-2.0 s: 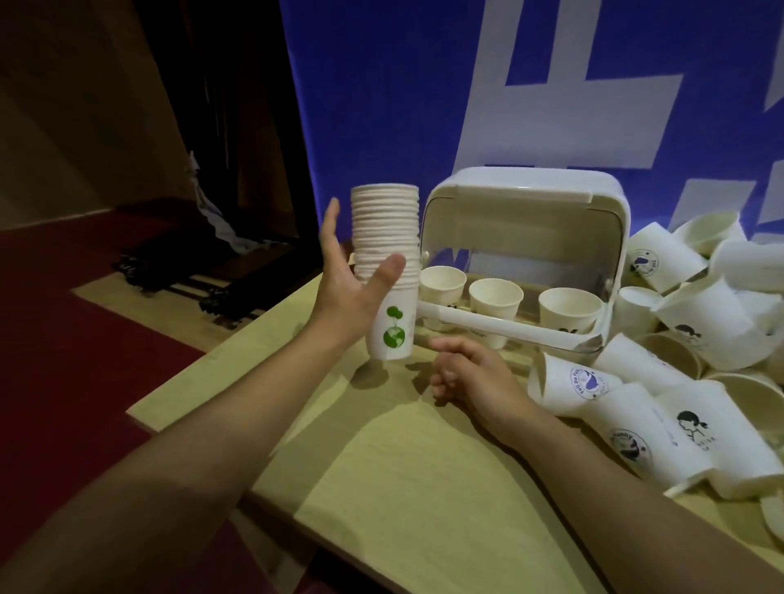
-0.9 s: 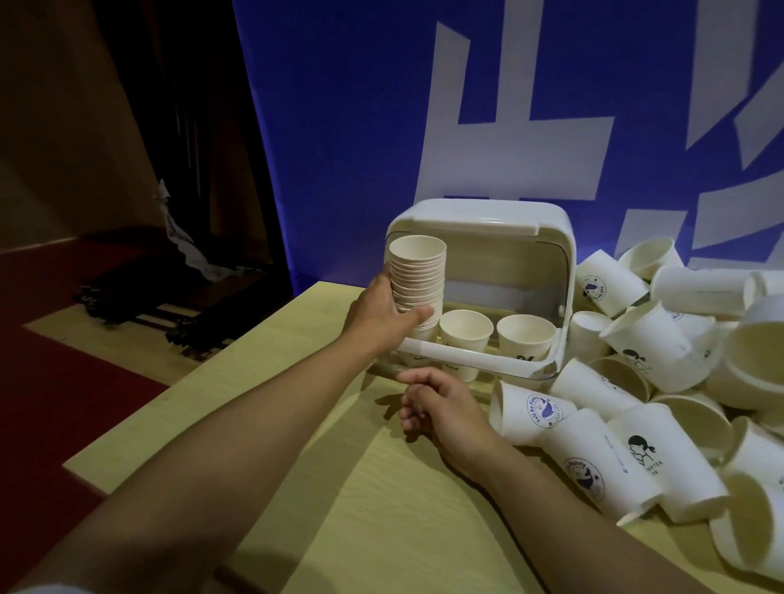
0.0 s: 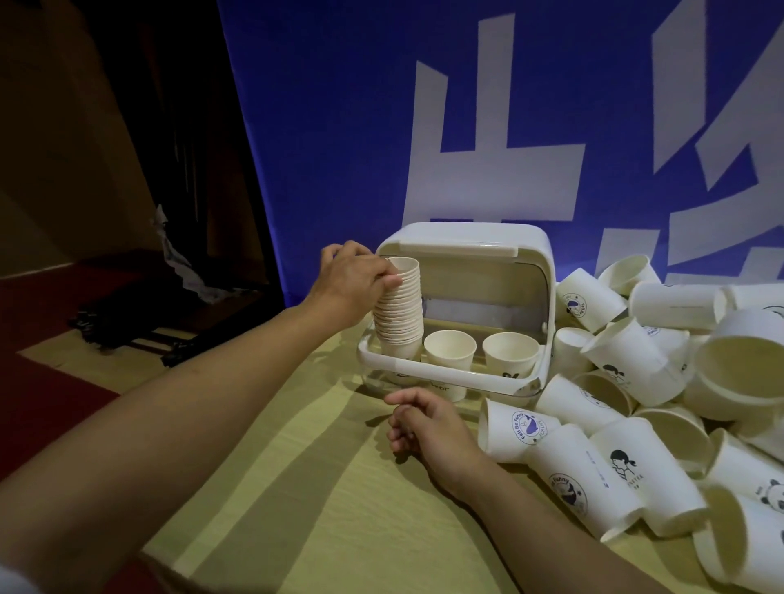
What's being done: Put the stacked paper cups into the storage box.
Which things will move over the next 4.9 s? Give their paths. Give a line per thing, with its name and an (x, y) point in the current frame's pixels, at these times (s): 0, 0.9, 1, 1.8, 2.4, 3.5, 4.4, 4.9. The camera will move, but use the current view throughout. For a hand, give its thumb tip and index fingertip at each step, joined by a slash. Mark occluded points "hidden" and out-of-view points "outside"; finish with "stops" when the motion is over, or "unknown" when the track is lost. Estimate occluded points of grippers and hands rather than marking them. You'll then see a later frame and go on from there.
tall stack of white paper cups: (399, 314) (399, 314) (399, 314) (399, 314) (399, 314) (414, 312) (409, 285) (409, 299)
paper cup with green leaf print: (399, 269) (407, 258) (409, 264) (427, 219) (457, 337) (456, 348) stops
left hand: (397, 273)/(393, 275) (404, 256)/(403, 250) (406, 273)/(408, 271) (407, 209)/(401, 197) (450, 338)/(465, 325) (424, 311)/(382, 256) (430, 292)/(389, 272) (419, 287)/(380, 275)

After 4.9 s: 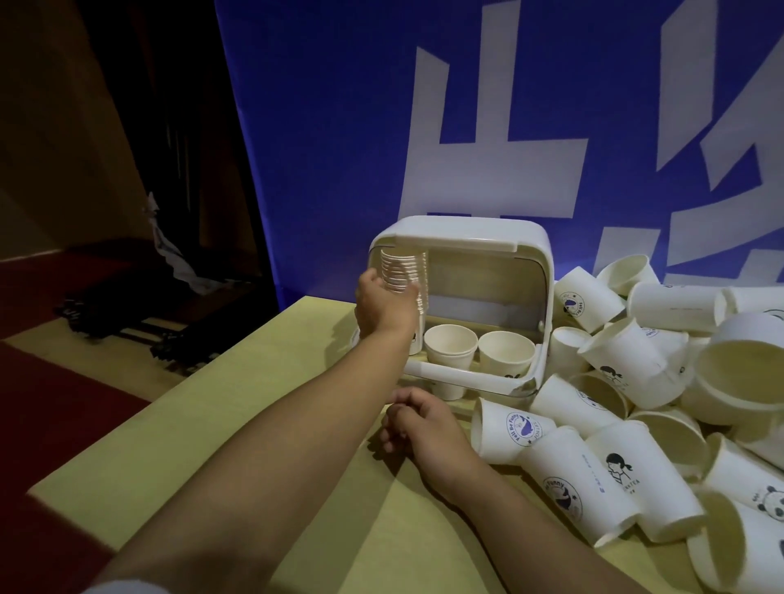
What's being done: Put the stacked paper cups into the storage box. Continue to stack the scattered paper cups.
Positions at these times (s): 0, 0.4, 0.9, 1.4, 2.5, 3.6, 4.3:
paper cup with blue round logo: (511, 432) (505, 431) (497, 430) (487, 425) (484, 457) (625, 525) outside
paper cup with blue round logo: (578, 485) (578, 485) (578, 485) hidden (597, 441) (671, 516) hidden
paper cup with girl drawing: (747, 551) (747, 551) (747, 551) (747, 551) (747, 551) outside outside
left hand: (415, 282)/(374, 269) (401, 299)/(389, 295) (455, 414)/(457, 407) (476, 467)/(474, 377) (508, 495)/(503, 383) (661, 591)/(659, 454) outside
right hand: (397, 416)/(379, 405) (453, 403)/(432, 401) (490, 451)/(477, 385) (469, 459)/(480, 386) (560, 462)/(603, 359) outside/(765, 503) outside

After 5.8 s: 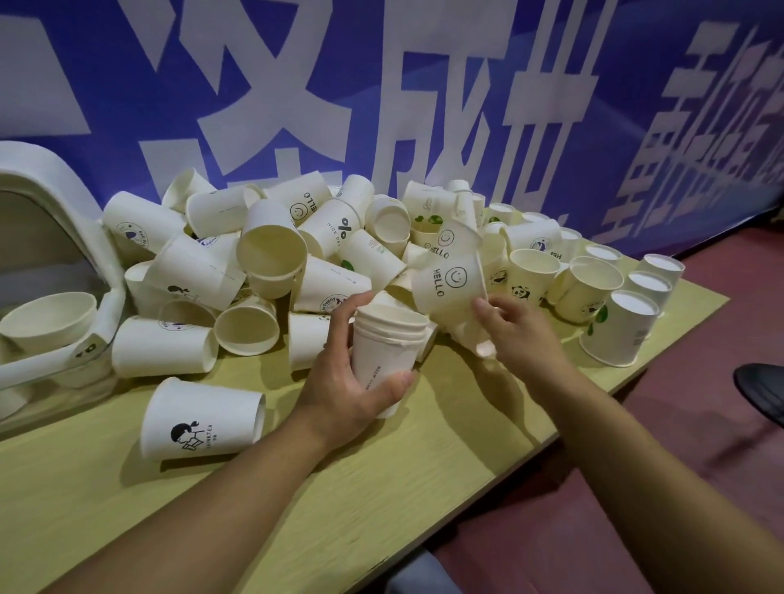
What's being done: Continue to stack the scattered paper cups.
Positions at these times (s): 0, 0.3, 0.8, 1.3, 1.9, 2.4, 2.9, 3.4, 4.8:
paper cup with blue round logo: (385, 365) (390, 370) (409, 390) (397, 376) (414, 398) (408, 393) (399, 388) (402, 388) hidden
paper cup with HELLO smiley: (450, 288) (477, 288) (429, 330) (408, 332) hidden hidden hidden hidden hidden
paper cup with blue round logo: (475, 337) (475, 337) (475, 337) (460, 367) (508, 281) (439, 295) (409, 333) hidden hidden
paper cup with HELLO smiley: (451, 242) (451, 242) (451, 242) (451, 242) (451, 242) (451, 242) (451, 242) (463, 301) hidden
left hand: (414, 377)/(376, 293) (418, 389)/(385, 293) (438, 420)/(393, 293) (425, 397)/(386, 313) (441, 432)/(426, 331) (438, 425)/(413, 302) (428, 404)/(395, 305) (430, 407)/(402, 304) unknown
right hand: (474, 296)/(466, 305) (511, 297)/(502, 289) (463, 319)/(449, 327) (444, 381)/(451, 342) (491, 309)/(542, 218) (451, 318)/(484, 279) (455, 291)/(448, 287) (448, 316)/(452, 268) (249, 355)/(218, 308)

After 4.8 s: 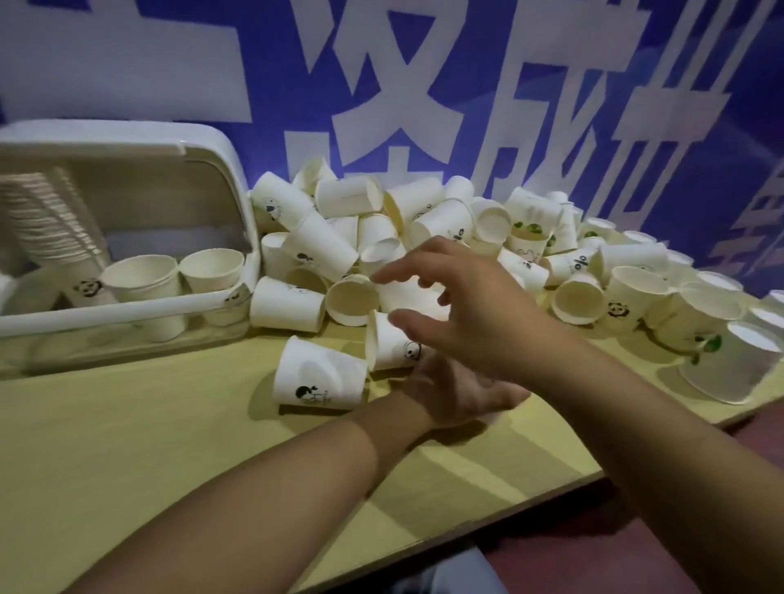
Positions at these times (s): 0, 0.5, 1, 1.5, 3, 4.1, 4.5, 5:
paper cup with blue round logo: hidden hidden (498, 363) (506, 374) (632, 402) (601, 387) (606, 387) (587, 371)
paper cup with reading girl drawing: (321, 375) (294, 374) (522, 239) (524, 313) hidden hidden hidden hidden
paper cup with green leaf print: (731, 361) (731, 361) (731, 361) (731, 361) (673, 308) (621, 321) hidden hidden
white paper cup with small print: (696, 318) (696, 318) (696, 318) (696, 318) hidden (681, 310) (694, 287) (593, 295)
right hand: (389, 314)/(370, 271) (299, 399)/(262, 331) (505, 265)/(556, 167) (552, 343)/(560, 303) (695, 332)/(742, 289) (664, 305)/(733, 290) (716, 271)/(773, 246) (636, 308)/(628, 283)

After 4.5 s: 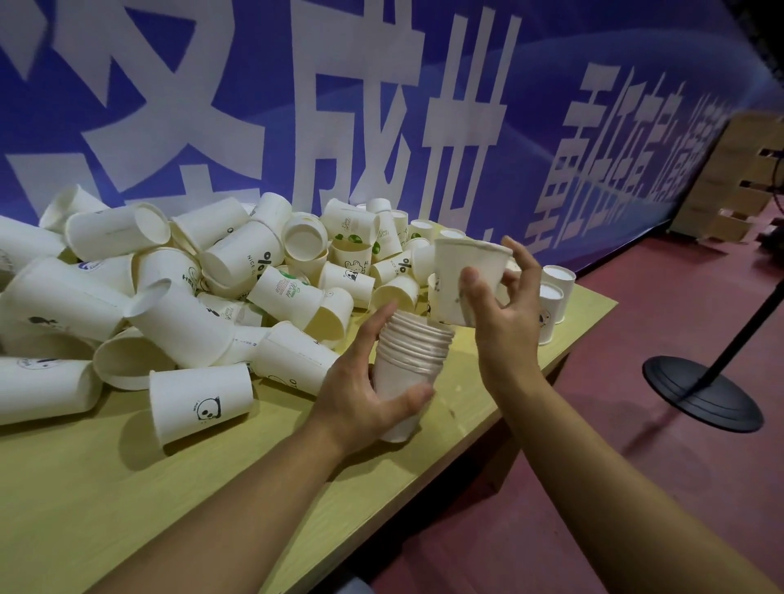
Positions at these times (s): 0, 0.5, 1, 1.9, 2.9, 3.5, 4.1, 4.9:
paper cup with blue round logo: (401, 398) (381, 387) (378, 381) (380, 384) (178, 489) (157, 546) (115, 555) (101, 551)
white paper cup with small print: (468, 282) (384, 306) hidden hidden hidden hidden hidden hidden
paper cup with blue round logo: (440, 257) (440, 257) (429, 256) (385, 250) (170, 354) hidden hidden hidden
paper cup with HELLO smiley: (295, 358) (295, 358) (295, 358) (295, 358) (295, 358) (269, 314) (141, 362) hidden
white paper cup with round emblem: hidden hidden hidden hidden hidden (173, 357) (171, 320) (168, 274)
left hand: (435, 389)/(398, 295) (419, 367)/(349, 278) (410, 360)/(349, 281) (414, 363)/(355, 278) (215, 449)/(124, 336) (208, 486)/(142, 362) (170, 478)/(36, 359) (157, 473)/(27, 354)
right hand: (470, 268)/(508, 239) (413, 314)/(407, 290) (421, 266)/(407, 236) (384, 241)/(369, 203) (256, 351)/(232, 311) (244, 339)/(263, 260) (198, 379)/(173, 329) (144, 263)/(184, 197)

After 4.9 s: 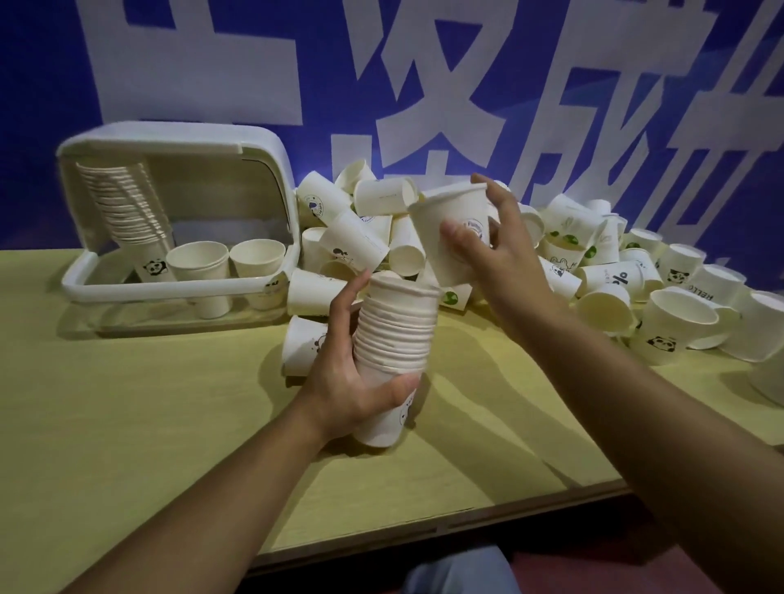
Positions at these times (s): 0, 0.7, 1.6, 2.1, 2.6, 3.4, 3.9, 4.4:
paper cup with blue round logo: (385, 409) (368, 412) (177, 436) (268, 423) (265, 396) (258, 395) (264, 410) (267, 414)
white paper cup with round emblem: (453, 233) (377, 286) hidden hidden hidden hidden hidden hidden
paper cup with panda print: (305, 347) (305, 347) (312, 295) (309, 258) (279, 278) hidden hidden hidden
paper cup with reading girl drawing: (444, 277) (444, 277) (444, 277) (444, 277) (444, 277) (371, 334) (350, 246) (270, 239)
left hand: (420, 374)/(372, 267) (403, 364)/(346, 263) (220, 386)/(170, 280) (319, 385)/(275, 262) (305, 350)/(242, 253) (283, 345)/(231, 254) (295, 355)/(246, 258) (302, 362)/(258, 261)
right hand: (445, 221)/(474, 175) (374, 308)/(387, 265) (300, 318)/(305, 239) (293, 270)/(336, 198) (332, 294)/(321, 254) (366, 336)/(364, 288) (360, 261)/(393, 232) (305, 251)/(314, 193)

